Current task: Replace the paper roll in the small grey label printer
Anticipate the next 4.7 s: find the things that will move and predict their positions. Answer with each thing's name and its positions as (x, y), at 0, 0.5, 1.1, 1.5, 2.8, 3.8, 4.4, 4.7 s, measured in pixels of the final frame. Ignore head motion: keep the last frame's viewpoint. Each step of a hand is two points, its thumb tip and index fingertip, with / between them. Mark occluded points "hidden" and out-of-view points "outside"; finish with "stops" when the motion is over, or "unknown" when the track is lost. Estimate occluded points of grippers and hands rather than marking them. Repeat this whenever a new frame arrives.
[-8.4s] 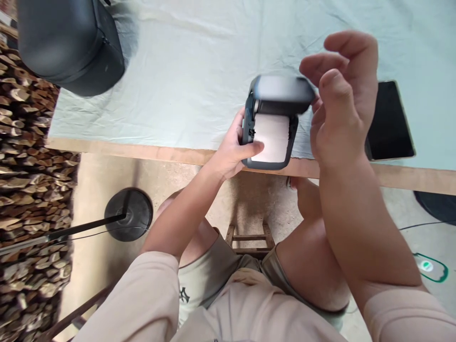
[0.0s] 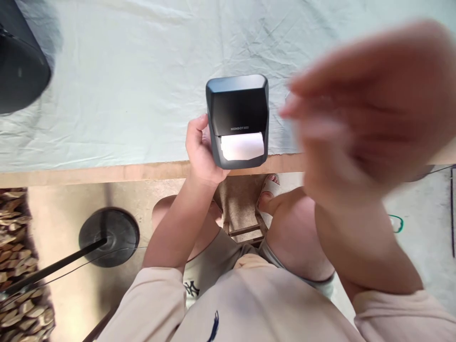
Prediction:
small grey label printer: (238, 122) (240, 127) (248, 127) (249, 127) (229, 117) (209, 115) (226, 123) (231, 126)
white paper roll with wide black core: hidden hidden (250, 122) (250, 126) (330, 30) (259, 111) stops
white paper roll with narrow core: (314, 81) (314, 81) (314, 81) (314, 81) (314, 81) (314, 81) (243, 102) (239, 120)
left hand: (206, 109)/(233, 104) (214, 116)/(228, 120) (211, 109)/(236, 115) (219, 109)/(248, 115) (192, 103)/(238, 105) (169, 104)/(214, 88) (196, 108)/(222, 104) (210, 113)/(221, 103)
right hand: (276, 111)/(252, 104) (251, 133)/(232, 96) (274, 87)/(281, 57) (260, 121)/(251, 108) (319, 60)/(323, 14) (290, 99)/(308, 65) (252, 105)/(240, 84) (243, 112)/(231, 115)

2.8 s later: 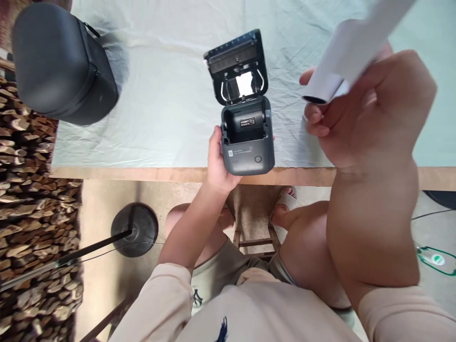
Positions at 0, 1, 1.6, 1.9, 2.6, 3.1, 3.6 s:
small grey label printer: (247, 131) (230, 129) (244, 136) (248, 139) (243, 140) stops
white paper roll with wide black core: (336, 65) (275, 126) stops
white paper roll with narrow core: (327, 102) (327, 102) (259, 121) (255, 134) hidden hidden hidden
left hand: (217, 119)/(255, 120) (199, 121)/(235, 107) (220, 124)/(242, 120) (230, 128)/(241, 119) (235, 152)/(237, 135) (213, 129)/(232, 131) (215, 123)/(238, 127)
right hand: (330, 86)/(334, 47) (308, 114)/(327, 83) (266, 123)/(256, 107) (260, 127)/(249, 129) (258, 124)/(263, 100) (247, 138)/(246, 108) (259, 140)/(249, 112)

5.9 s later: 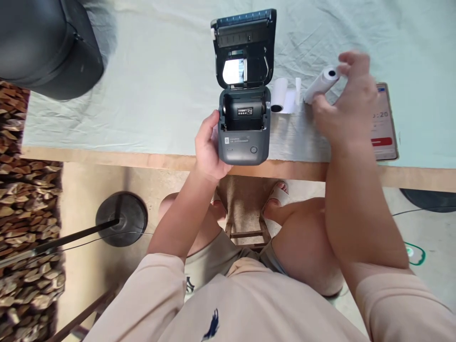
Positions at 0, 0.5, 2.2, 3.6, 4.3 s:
small grey label printer: (244, 122) (243, 124) (246, 130) (256, 130) (237, 119)
white paper roll with wide black core: (281, 96) (281, 92) hidden (259, 127) (278, 92)
left hand: (218, 106)/(244, 110) (215, 111)/(237, 108) (229, 127)/(239, 114) (232, 110)/(252, 110) (207, 105)/(240, 107)
right hand: (323, 103)/(341, 62) (276, 100)/(291, 81) (249, 120)/(252, 85) (269, 130)/(259, 112) (268, 110)/(276, 84)

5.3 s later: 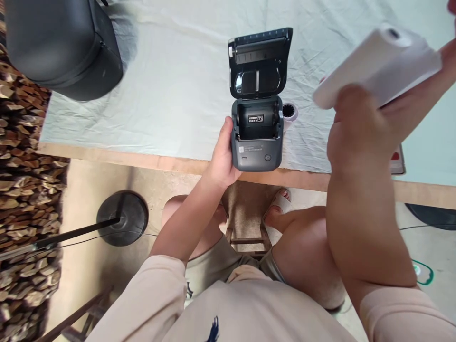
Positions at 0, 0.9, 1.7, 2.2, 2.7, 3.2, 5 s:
small grey label printer: (257, 129) (266, 137) (260, 141) (263, 138) (268, 140) (268, 141) (258, 134)
white paper roll with wide black core: (289, 114) (289, 114) hidden hidden hidden hidden (324, 95)
white paper roll with narrow core: (363, 68) (266, 137) hidden hidden (270, 132) (272, 136) hidden
left hand: (227, 112)/(259, 118) (262, 150)/(259, 123) (231, 119)/(255, 118) (234, 115)/(262, 120) (242, 120)/(266, 122) (246, 120)/(267, 118) (230, 118)/(256, 127)
right hand: (337, 97)/(433, 3) (327, 92)/(343, 52) (258, 128)/(261, 111) (261, 142)/(268, 99) (281, 120)/(275, 115) (280, 142)/(270, 120) (290, 131)/(321, 75)

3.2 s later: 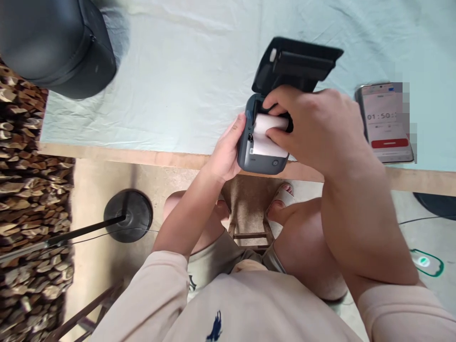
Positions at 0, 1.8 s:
small grey label printer: (266, 131) (254, 123)
left hand: (241, 110)/(264, 107) (225, 108)/(251, 116)
right hand: (278, 132)/(267, 109) (286, 118)/(318, 51)

